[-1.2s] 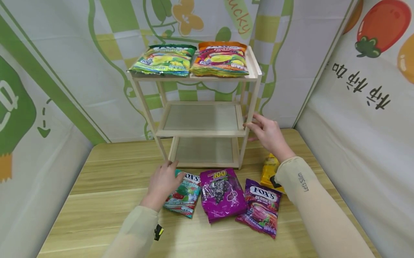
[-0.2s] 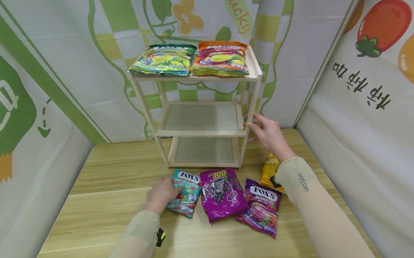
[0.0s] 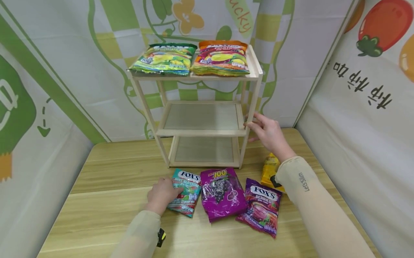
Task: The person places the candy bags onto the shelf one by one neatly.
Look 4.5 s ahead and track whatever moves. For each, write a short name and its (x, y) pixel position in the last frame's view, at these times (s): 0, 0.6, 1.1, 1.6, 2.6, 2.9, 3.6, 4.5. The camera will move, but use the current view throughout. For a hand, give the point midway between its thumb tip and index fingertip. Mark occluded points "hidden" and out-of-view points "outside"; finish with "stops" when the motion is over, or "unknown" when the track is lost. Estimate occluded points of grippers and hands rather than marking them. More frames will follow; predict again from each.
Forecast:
teal Fox's mint candy bag: (185, 192) (184, 192) (183, 193) (182, 194) (180, 195) (179, 195) (178, 194) (176, 189)

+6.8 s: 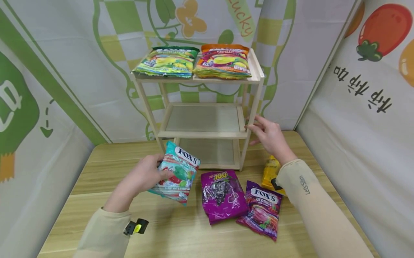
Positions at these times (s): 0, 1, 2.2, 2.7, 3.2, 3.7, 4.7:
teal Fox's mint candy bag: (176, 173) (176, 165) (178, 154) (181, 148) (181, 142) (180, 140) (179, 139)
left hand: (168, 167) (168, 161) (168, 146) (169, 142) (168, 139) (167, 136) (165, 134)

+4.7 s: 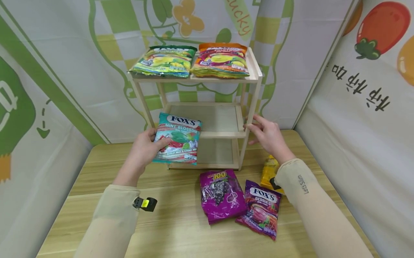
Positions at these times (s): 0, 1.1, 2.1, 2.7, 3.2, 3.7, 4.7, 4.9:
teal Fox's mint candy bag: (177, 139) (177, 139) (177, 135) (179, 133) (179, 132) stops

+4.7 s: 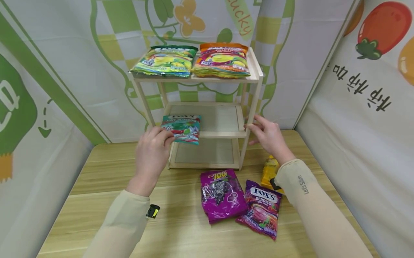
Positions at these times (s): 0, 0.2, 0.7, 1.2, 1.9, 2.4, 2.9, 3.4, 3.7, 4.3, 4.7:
teal Fox's mint candy bag: (180, 129) (180, 129) (180, 129) (181, 128) (181, 125) (181, 123) (181, 121) (180, 119) stops
left hand: (169, 137) (169, 137) (172, 136) (172, 137) (173, 136) (173, 134) (172, 132) (173, 131) stops

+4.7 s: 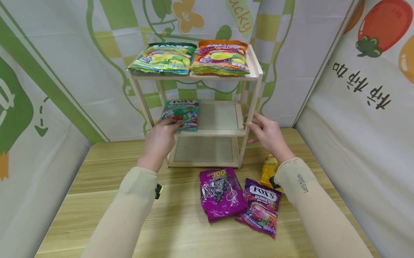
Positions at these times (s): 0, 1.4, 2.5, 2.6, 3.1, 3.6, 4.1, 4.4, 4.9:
left hand: (171, 127) (172, 126) (142, 111) stops
right hand: (240, 118) (241, 118) (252, 140) (253, 144) (260, 166) (270, 194) (267, 207) (262, 205) (258, 198)

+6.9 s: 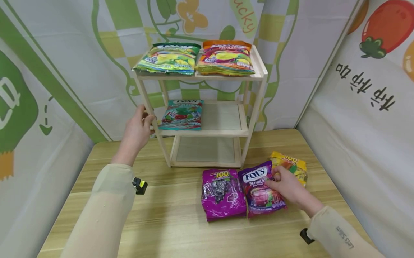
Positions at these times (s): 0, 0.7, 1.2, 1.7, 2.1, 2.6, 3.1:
purple Fox's berries candy bag: (261, 189) (260, 183) (257, 181) (255, 180) (252, 179) (247, 176) (241, 171)
right hand: (260, 176) (258, 170) (255, 169) (253, 167) (250, 165) (247, 162) (243, 158)

